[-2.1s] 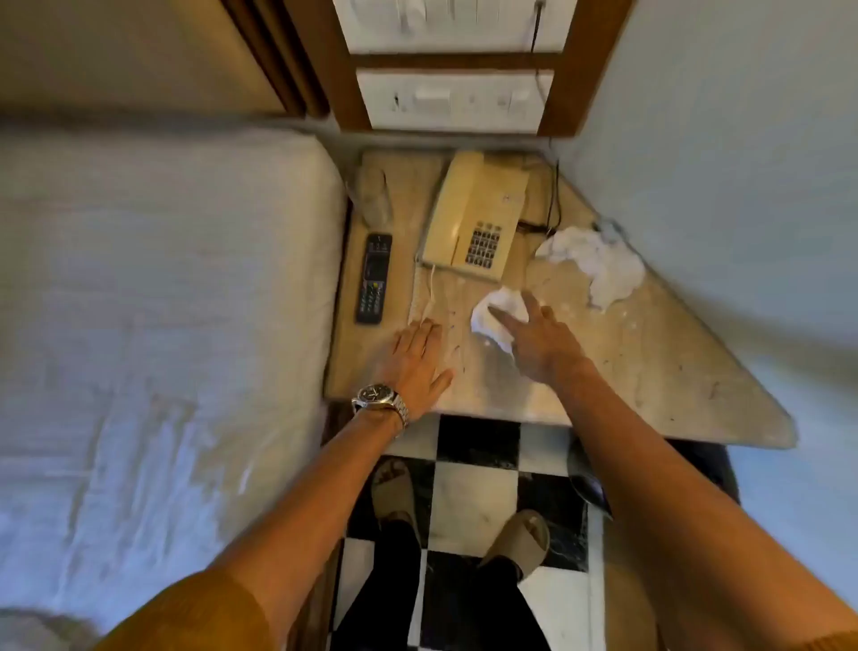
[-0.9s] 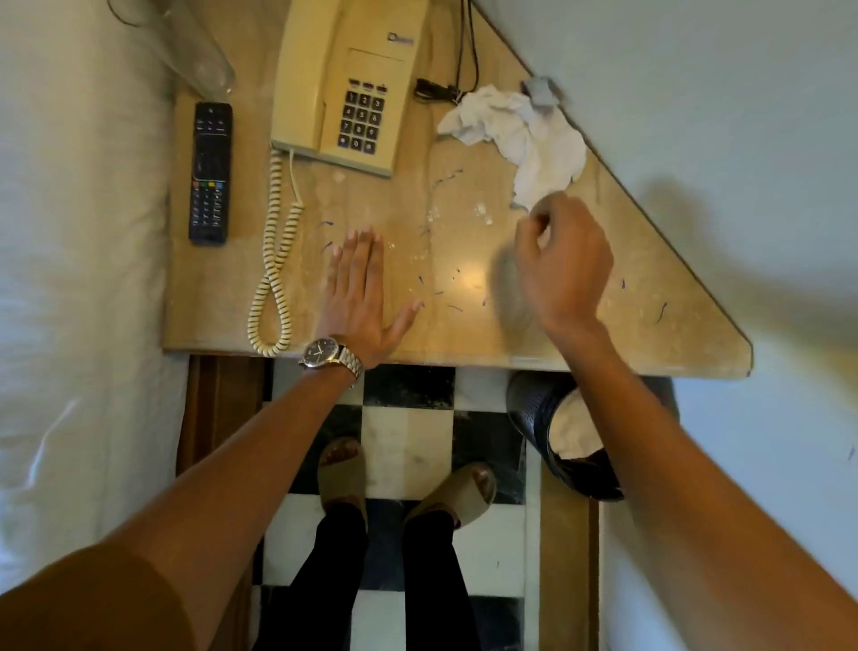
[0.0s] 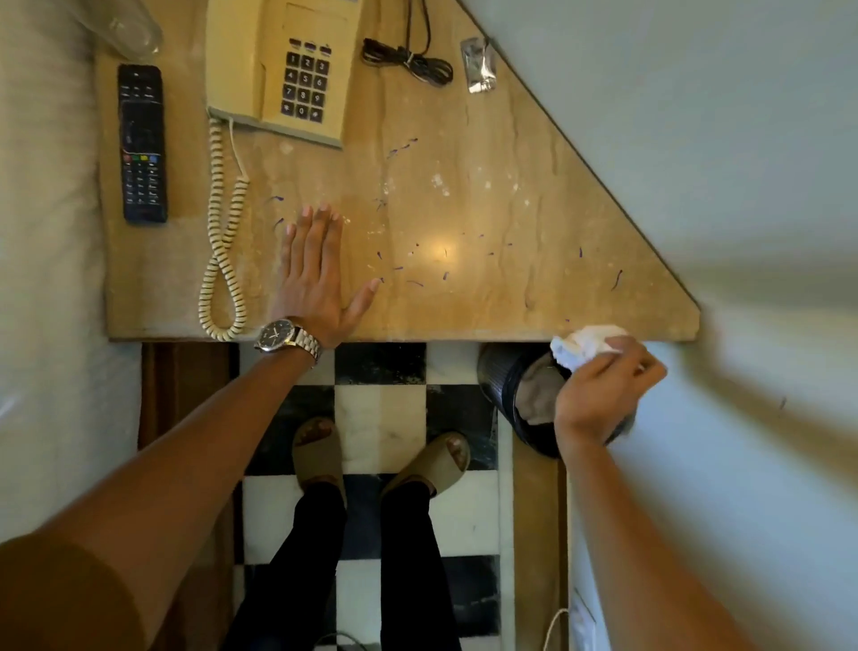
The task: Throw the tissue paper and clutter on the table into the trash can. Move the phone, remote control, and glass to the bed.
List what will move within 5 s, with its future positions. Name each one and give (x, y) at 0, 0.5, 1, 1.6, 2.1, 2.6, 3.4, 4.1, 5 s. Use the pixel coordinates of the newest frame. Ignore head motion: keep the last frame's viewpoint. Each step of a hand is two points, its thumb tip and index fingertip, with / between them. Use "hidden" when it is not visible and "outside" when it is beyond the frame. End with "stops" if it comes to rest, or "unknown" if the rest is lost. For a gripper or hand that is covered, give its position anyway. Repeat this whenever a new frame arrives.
small silver foil wrapper: (479, 64) (479, 64) (477, 78) (569, 389) (539, 381) (508, 372) hidden hidden hidden
cream corded telephone: (284, 56) (284, 56) (284, 56) (284, 56) (284, 56) (284, 22) (237, 117) outside outside
black remote control: (142, 144) (142, 144) (142, 144) (142, 144) (142, 144) (142, 144) (142, 144) (142, 144) (167, 137)
left hand: (376, 272)/(329, 211) (373, 275)/(328, 214) (375, 276)/(334, 211) (373, 275)/(334, 213) (366, 265)/(330, 215) (220, 3)/outside (123, 56)/(167, 105) outside (18, 120)/(26, 125)
right hand: (598, 363)/(604, 351) (498, 339)/(499, 331) (500, 79)/(488, 53) (554, 393)/(557, 391) (465, 399)/(476, 410) (319, 57)/(334, 54) (292, 152)/(312, 142) outside (152, 171)/(180, 138)

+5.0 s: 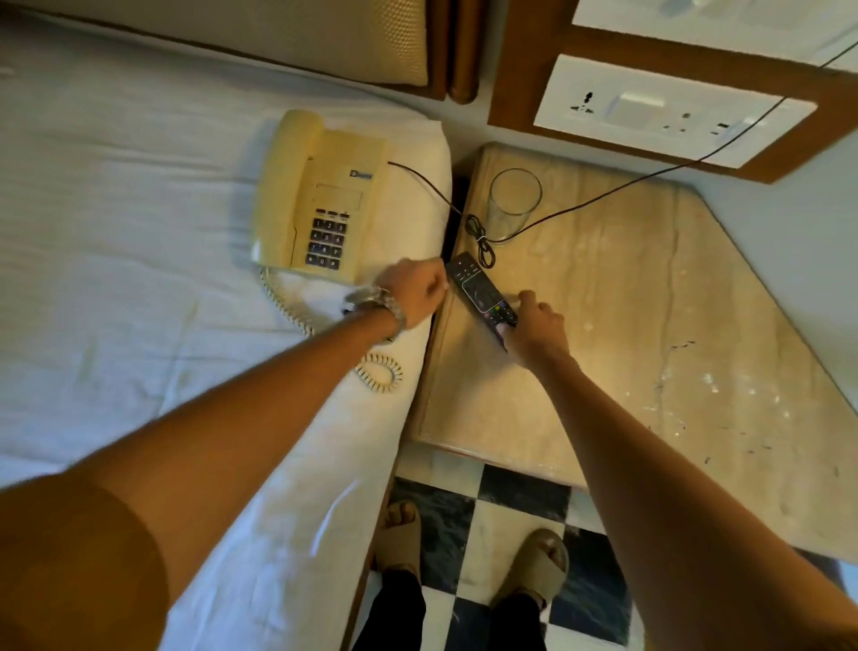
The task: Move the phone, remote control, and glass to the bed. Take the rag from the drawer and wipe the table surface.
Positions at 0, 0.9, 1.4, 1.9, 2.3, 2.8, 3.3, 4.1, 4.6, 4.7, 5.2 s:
black remote control: (484, 295) (289, 319) (266, 333) (259, 320) (258, 321) (265, 347) stops
clear drinking glass: (511, 204) (511, 204) (502, 199) (326, 271) (303, 293) (310, 305) stops
wooden drawer: hidden hidden hidden hidden hidden hidden hidden (535, 496) (533, 519) (545, 529) (545, 529)
yellow-green rag: hidden hidden hidden hidden hidden hidden hidden (591, 542) (591, 542) (591, 542) (558, 530)
left hand: (444, 289)/(437, 288) (291, 305)/(289, 304) (264, 313)/(256, 303) (283, 330)/(255, 308) (291, 326)/(262, 311) (302, 476)/(284, 489) (509, 442)/(462, 378) (521, 463)/(469, 366) (521, 463)/(467, 366) (521, 469)/(466, 367) (504, 552)/(485, 409)
right hand: (495, 328)/(515, 307) (493, 230)/(502, 168) (486, 206)/(484, 168) (297, 301)/(312, 226) (309, 324)/(288, 251) (469, 457)/(477, 420) (534, 482)/(543, 478) (532, 516)/(527, 533) (514, 571)/(525, 588) (524, 556)/(536, 584) (545, 525)/(542, 511)

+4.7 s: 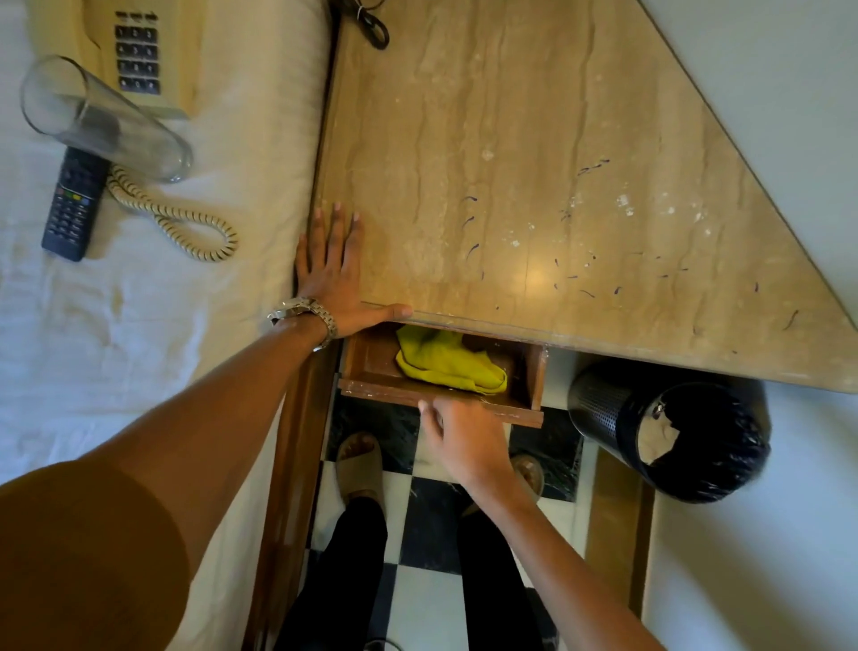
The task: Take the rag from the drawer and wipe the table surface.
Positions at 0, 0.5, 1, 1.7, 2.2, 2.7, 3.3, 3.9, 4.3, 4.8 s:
yellow-green rag: (448, 361) (445, 366) (525, 405) (559, 346) (617, 262) (615, 126) (470, 114) (580, 227) (585, 94) (505, 165)
left hand: (413, 315)/(352, 215) (402, 401)/(376, 259) (409, 411)/(385, 274) (398, 402)/(399, 301) (439, 337)/(410, 226) (403, 183)/(382, 144) (394, 190)/(385, 139) (382, 182)/(363, 129) (404, 185)/(382, 138) (400, 184)/(375, 132)
right hand: (423, 402)/(436, 427) (461, 381)/(461, 371) (481, 378)/(509, 374) (515, 340)/(531, 345) (579, 237)/(578, 255) (599, 109)/(635, 93) (436, 161)/(439, 122) (550, 201)/(572, 162) (560, 68)/(592, 37) (468, 200)/(468, 155)

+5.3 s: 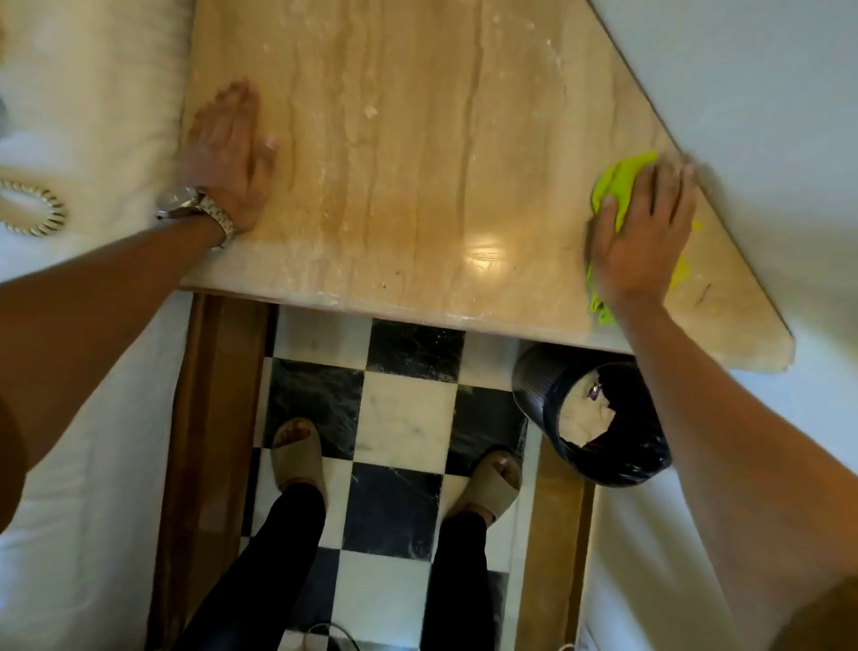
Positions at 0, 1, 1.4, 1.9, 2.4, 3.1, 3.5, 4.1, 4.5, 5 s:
yellow-green rag: (634, 231) (404, 240) (668, 298) (490, 262) (623, 272) (371, 280) (543, 137) (556, 122) outside (279, 21)
left hand: (267, 137)/(246, 91) (280, 143)/(250, 100) (282, 142)/(251, 100) (284, 141)/(251, 100) (279, 138)/(250, 100) (280, 141)/(250, 107) (283, 136)/(251, 104) (291, 144)/(250, 104) stops
right hand: (621, 204)/(656, 180) (380, 256)/(381, 208) (657, 283)/(692, 254) (462, 254)/(486, 212) (602, 258)/(633, 231) (359, 294)/(360, 244) (570, 95)/(598, 85) (583, 85)/(620, 93) outside outside

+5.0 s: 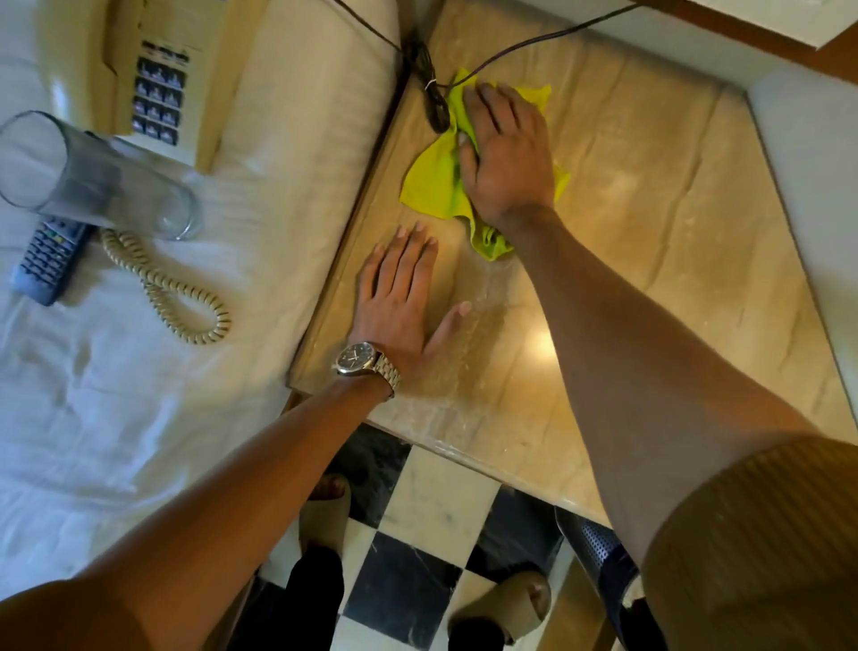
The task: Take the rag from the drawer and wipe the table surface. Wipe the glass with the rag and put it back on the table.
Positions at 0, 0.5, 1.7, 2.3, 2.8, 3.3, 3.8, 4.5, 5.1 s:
clear drinking glass: (91, 177) (91, 177) (91, 177) (91, 177) (91, 177) (91, 177) (91, 177) (451, 317) (559, 350)
yellow-green rag: (472, 164) (462, 242) (697, 527) (793, 513) (640, 208) (522, 308) (516, 344) (582, 396) (598, 477)
left hand: (460, 295)/(423, 237) (393, 300)/(374, 246) (379, 327)/(343, 268) (420, 300)/(374, 251) (419, 301)/(364, 242) (420, 302)/(376, 251) (127, 224)/(16, 217) (483, 289)/(473, 279) (608, 365)/(572, 350)
right hand: (468, 133)/(478, 92) (444, 220)/(450, 176) (711, 509)/(735, 472) (839, 491)/outside (641, 166)/(673, 128) (517, 286)/(543, 257) (489, 348)/(527, 297) (625, 378)/(635, 339) (672, 440)/(668, 379)

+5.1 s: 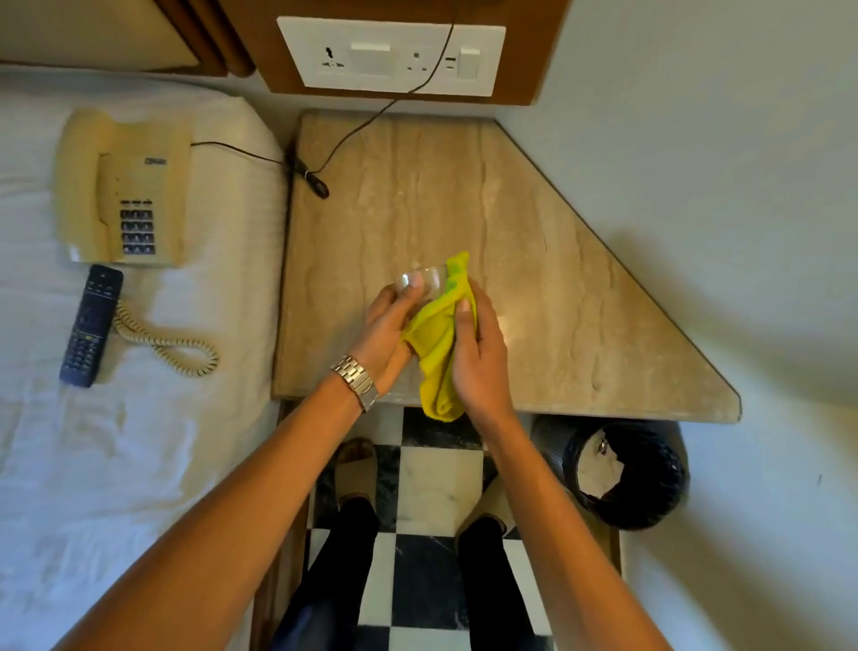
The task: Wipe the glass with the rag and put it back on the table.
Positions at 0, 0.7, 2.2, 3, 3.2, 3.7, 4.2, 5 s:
clear drinking glass: (428, 297) (405, 304) (413, 295) (415, 311) (414, 321) (410, 301) (407, 294) (354, 214)
yellow-green rag: (441, 338) (436, 357) (430, 366) (458, 322) (460, 340) (430, 360) (436, 282) (434, 314)
left hand: (426, 280)/(430, 292) (398, 307)/(378, 270) (400, 305)/(376, 274) (404, 330)/(398, 271) (399, 334)/(389, 282) (419, 318)/(390, 260) (410, 321)/(379, 243) (366, 238)/(337, 189)
right hand: (462, 302)/(455, 276) (447, 317)/(436, 295) (449, 338)/(442, 321) (440, 289)/(424, 277) (445, 301)/(422, 308) (424, 317)/(403, 335) (453, 294)/(424, 265) (435, 339)/(426, 311)

